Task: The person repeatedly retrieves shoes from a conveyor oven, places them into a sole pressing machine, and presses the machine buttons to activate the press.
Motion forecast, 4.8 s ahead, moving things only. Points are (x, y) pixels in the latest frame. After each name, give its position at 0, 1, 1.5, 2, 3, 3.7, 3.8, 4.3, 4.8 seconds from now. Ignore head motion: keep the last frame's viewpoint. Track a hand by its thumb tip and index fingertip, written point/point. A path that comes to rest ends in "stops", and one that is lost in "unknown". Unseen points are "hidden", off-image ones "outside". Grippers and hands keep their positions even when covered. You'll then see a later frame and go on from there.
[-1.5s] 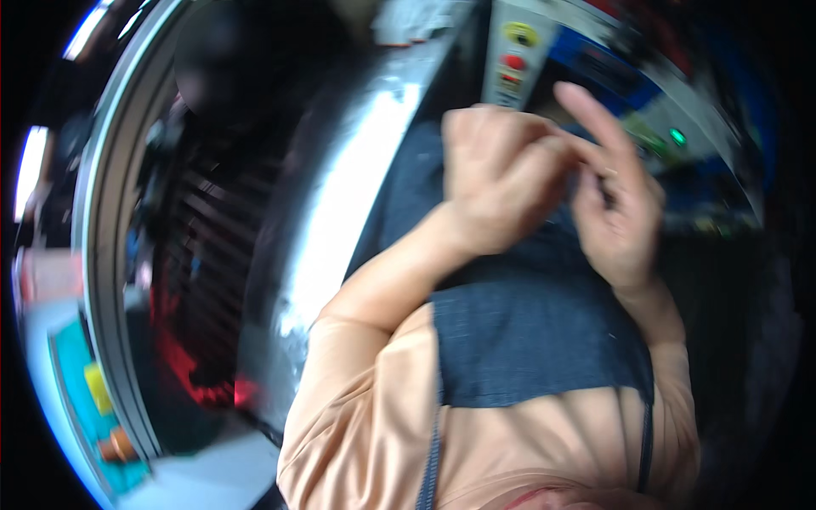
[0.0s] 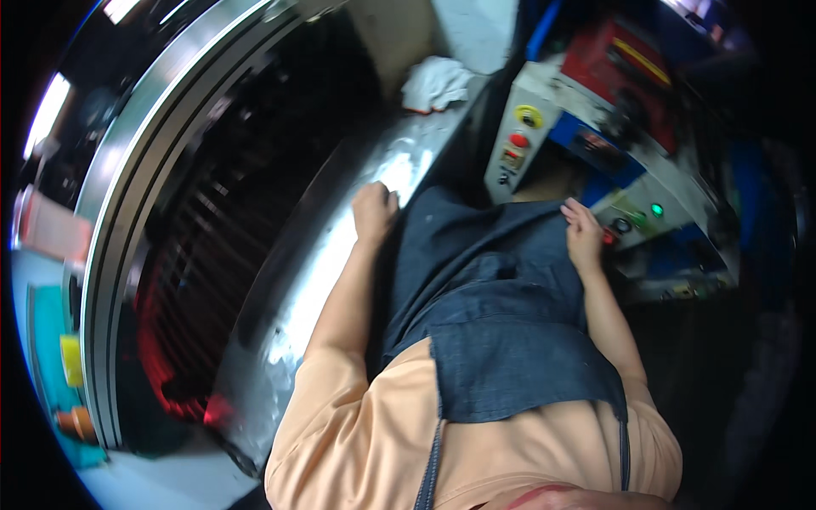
black leather shoe: hidden hidden hidden (185, 392) (184, 247) (525, 183) (543, 214) (709, 186) (718, 140)
left hand: (392, 195)/(382, 198) (388, 195)/(381, 197) (388, 195)/(380, 196) (400, 190)/(391, 193) (210, 233)/(197, 242) (436, 233)/(487, 164) (463, 253)/(568, 223) (505, 143)/(509, 119) (423, 176)/(417, 147)
right hand: (578, 221)/(570, 196) (569, 225)/(566, 202) (568, 224)/(564, 202) (578, 218)/(573, 198) (566, 225)/(564, 207) (589, 163)/(510, 179) (610, 210)/(541, 213) (724, 257)/(714, 229) (720, 154)/(732, 139)

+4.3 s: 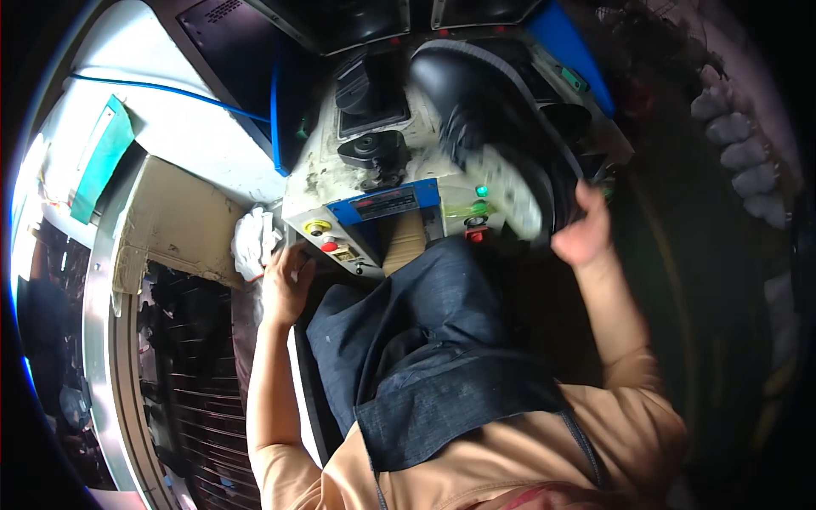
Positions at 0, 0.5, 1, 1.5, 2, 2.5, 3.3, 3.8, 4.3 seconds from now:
black leather shoe: (500, 134) (507, 50) (500, 59) (518, 63) (518, 63) (518, 63) hidden hidden hidden
black leather shoe: (362, 84) (362, 84) (362, 84) (362, 84) (362, 84) (362, 84) (365, 95) (406, 69) (310, 231)
left hand: (312, 271)/(301, 250) (303, 316)/(283, 298) (302, 317)/(282, 298) (291, 302)/(278, 297) (486, 226)/(488, 226) (478, 230)/(476, 234) (299, 299)/(290, 303) (302, 294)/(296, 301) (315, 314)/(314, 279)
right hand: (577, 180)/(545, 163) (522, 59)/(522, 32) (521, 83)/(520, 51) (546, 81)/(548, 53) (604, 205)/(606, 207) (595, 206)/(598, 209) (352, 102)/(361, 68) (408, 50)/(406, 53) (388, 221)/(360, 220)

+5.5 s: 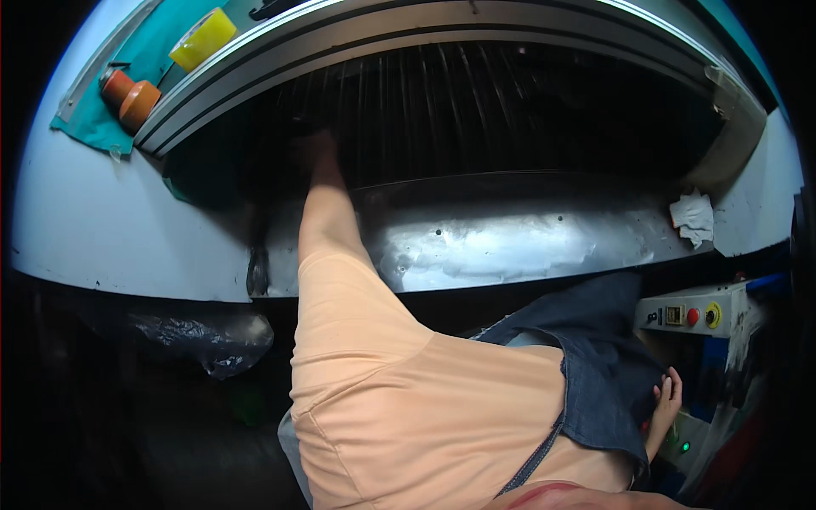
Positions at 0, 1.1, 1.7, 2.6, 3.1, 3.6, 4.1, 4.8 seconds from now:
right hand: (666, 367)/(666, 356) (654, 368)/(659, 364) (652, 366)/(658, 363) (651, 366)/(657, 362) (652, 367)/(657, 364) (659, 377)/(663, 373) stops

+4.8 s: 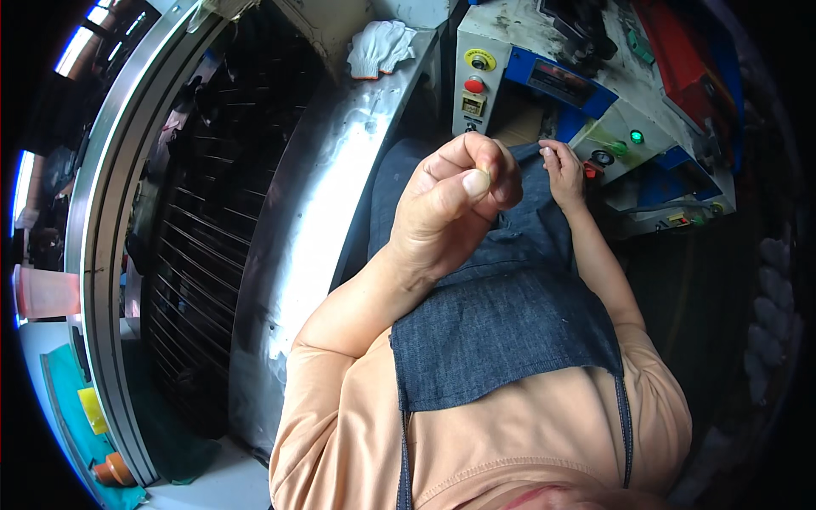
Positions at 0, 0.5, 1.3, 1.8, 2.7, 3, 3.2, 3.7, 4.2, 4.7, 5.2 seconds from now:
left hand: (480, 174)/(481, 178) (474, 185)/(486, 178) (467, 177)/(467, 180) (394, 176)/(390, 174) (406, 193)/(416, 193) (428, 197)/(446, 193) (426, 201)/(450, 187) (447, 214)/(465, 185) (431, 211)/(466, 175) (438, 210)/(467, 177) (424, 208)/(416, 206)
right hand: (546, 149)/(543, 143) (545, 149)/(543, 144) (546, 148)/(543, 142) (547, 147)/(543, 141) (475, 198)/(477, 177) (458, 199)/(465, 176) (461, 194)/(468, 173) (475, 181)/(478, 153) (489, 162)/(494, 135) (481, 170)/(485, 141) (596, 55)/(586, 47)

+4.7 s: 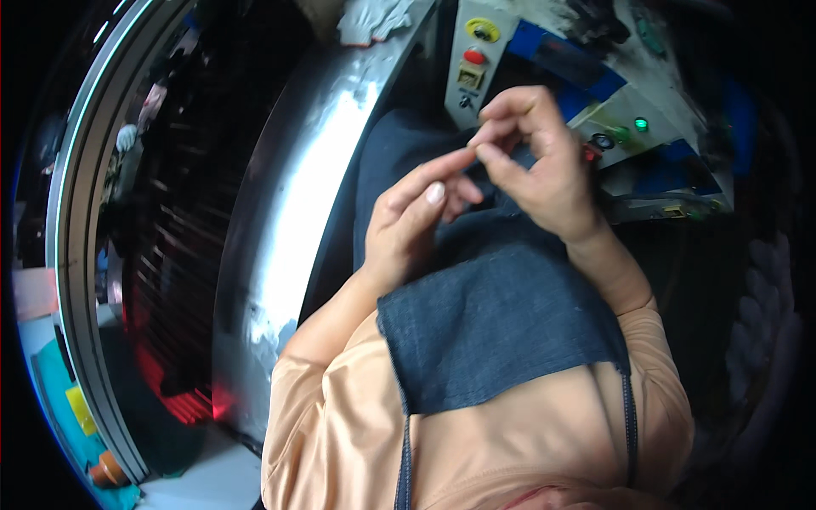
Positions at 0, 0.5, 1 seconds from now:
left hand: (435, 189)/(467, 152) (416, 185)/(407, 183) (378, 146)/(380, 164)
right hand: (484, 145)/(490, 114) (610, 37)/(600, 27) (689, 65)/(711, 57)

